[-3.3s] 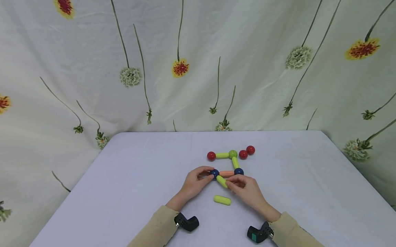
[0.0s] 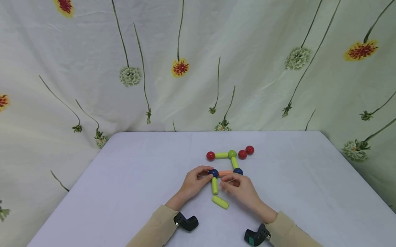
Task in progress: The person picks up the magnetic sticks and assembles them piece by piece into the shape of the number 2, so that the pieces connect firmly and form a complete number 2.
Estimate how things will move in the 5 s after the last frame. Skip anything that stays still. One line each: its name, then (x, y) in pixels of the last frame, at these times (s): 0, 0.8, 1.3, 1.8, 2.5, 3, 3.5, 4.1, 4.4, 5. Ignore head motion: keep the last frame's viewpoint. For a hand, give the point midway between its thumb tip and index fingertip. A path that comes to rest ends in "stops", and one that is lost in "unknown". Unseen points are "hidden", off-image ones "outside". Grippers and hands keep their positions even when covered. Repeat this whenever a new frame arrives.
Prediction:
red magnetic ball: (250, 150) (250, 150) (250, 150) (250, 150) (250, 149) (251, 149) (254, 150) (250, 156) (245, 163) (232, 179)
right hand: (213, 182) (240, 155) (246, 150) (245, 148) (242, 147) (243, 147) (248, 148) (241, 154) (236, 162) (223, 177)

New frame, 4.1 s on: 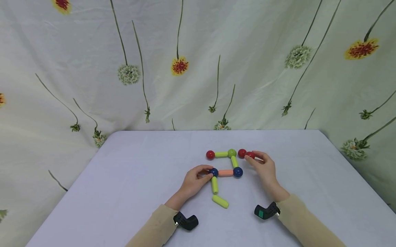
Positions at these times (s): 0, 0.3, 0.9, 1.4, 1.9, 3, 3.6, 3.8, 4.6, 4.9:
red magnetic ball: (250, 156) (245, 163) (232, 178) (224, 187) (223, 192) (219, 195) (218, 196) stops
right hand: (241, 154) (236, 161) (223, 176) (214, 185) (213, 190) (210, 194) stops

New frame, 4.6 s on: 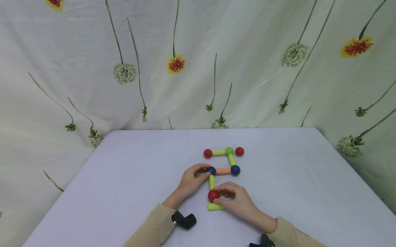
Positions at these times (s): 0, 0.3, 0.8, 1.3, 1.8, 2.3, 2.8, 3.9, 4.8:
lime green magnetic stick: (217, 207) (217, 207) (217, 207) (217, 207) (217, 207) (217, 205) (217, 204) (227, 203) (229, 194)
left hand: (203, 169) (203, 169) (203, 169) (201, 169) (199, 170) (204, 182) (207, 191) stops
right hand: (206, 194) (206, 194) (206, 195) (209, 195) (212, 202) (211, 204) (211, 204) (221, 202) (223, 193)

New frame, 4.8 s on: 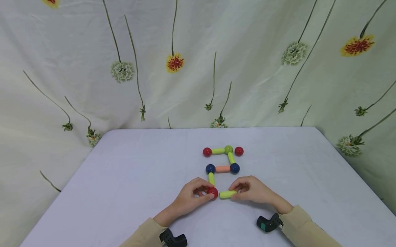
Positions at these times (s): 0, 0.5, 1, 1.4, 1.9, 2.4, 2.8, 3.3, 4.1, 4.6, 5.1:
red magnetic ball: (239, 151) (239, 151) (239, 151) (239, 151) (239, 151) (239, 151) (239, 151) (239, 151) (239, 151) (241, 152) (244, 158)

